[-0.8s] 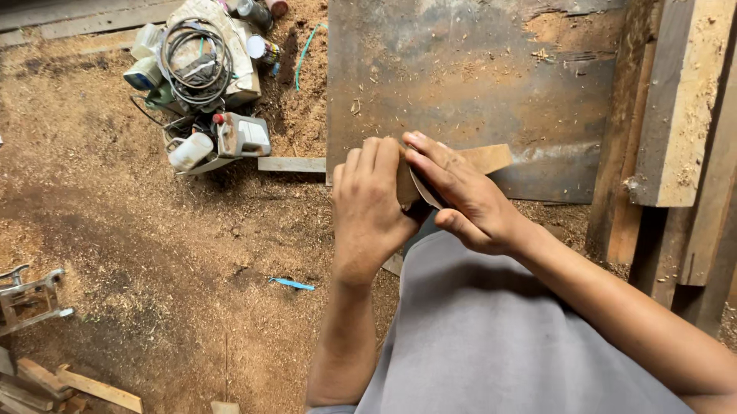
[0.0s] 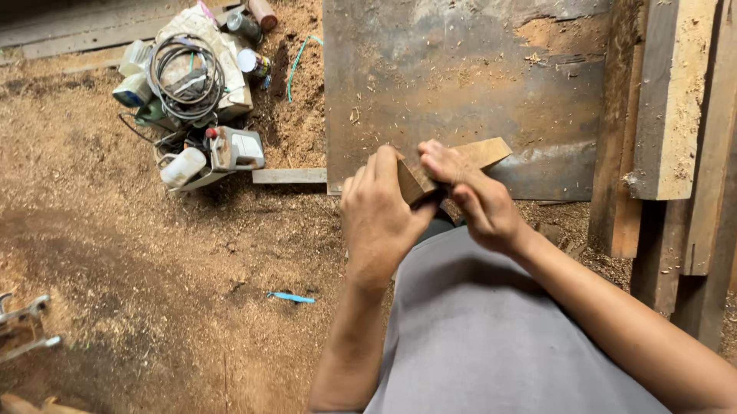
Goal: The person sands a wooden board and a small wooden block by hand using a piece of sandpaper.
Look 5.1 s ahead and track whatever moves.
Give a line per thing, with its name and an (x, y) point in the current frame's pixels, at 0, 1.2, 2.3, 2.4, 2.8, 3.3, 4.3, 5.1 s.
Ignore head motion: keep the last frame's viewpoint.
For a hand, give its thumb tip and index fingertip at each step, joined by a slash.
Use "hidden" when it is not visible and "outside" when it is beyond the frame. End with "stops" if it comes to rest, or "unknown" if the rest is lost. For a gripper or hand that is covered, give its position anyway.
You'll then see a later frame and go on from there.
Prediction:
long brown wooden board: (454, 166) (433, 174) (431, 171) (433, 171) (435, 166) (436, 167) (434, 163) (443, 164)
dark curled piece of sandpaper: (449, 205) (435, 179) (435, 168) (426, 175) (407, 183) (417, 178) (416, 183) (412, 197)
left hand: (442, 192)/(401, 166) (401, 204)/(384, 164) (410, 204)/(379, 159) (404, 205)/(379, 160) (387, 195)/(380, 153) (399, 196)/(382, 154) (397, 197)/(379, 155) (396, 198)/(387, 159)
right hand: (457, 186)/(431, 157) (420, 213)/(421, 143) (423, 199)/(416, 136) (421, 201)/(413, 135) (412, 213)/(400, 147) (414, 206)/(404, 140) (420, 214)/(411, 154) (418, 223)/(406, 159)

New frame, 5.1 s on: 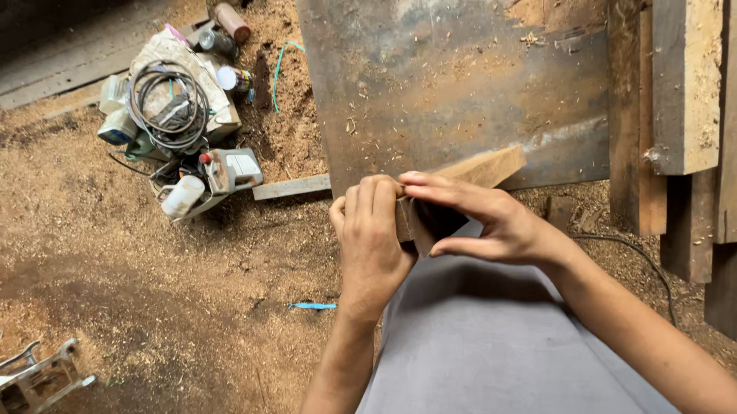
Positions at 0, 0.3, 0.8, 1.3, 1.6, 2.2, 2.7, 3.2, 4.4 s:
long brown wooden board: (461, 184) (461, 183) (453, 186) (459, 187) (463, 184) (456, 182) (461, 180) (469, 176) (487, 179)
dark curled piece of sandpaper: (433, 223) (429, 225) (449, 199) (483, 175) (472, 194) (503, 169) (469, 185) (455, 192) (516, 184)
left hand: (414, 224)/(401, 188) (411, 218)/(397, 179) (428, 220)/(398, 188) (441, 222)/(411, 188) (443, 219)/(408, 186) (434, 217)/(399, 179) (432, 214)/(402, 178) (444, 210)/(415, 182) (387, 207)/(363, 176)
right hand: (442, 248)/(421, 186) (440, 253)/(418, 188) (449, 228)/(429, 163) (473, 206)/(459, 147) (472, 222)/(456, 164) (496, 186)/(490, 139) (470, 214)/(455, 153) (459, 226)/(443, 172) (533, 190)/(517, 161)

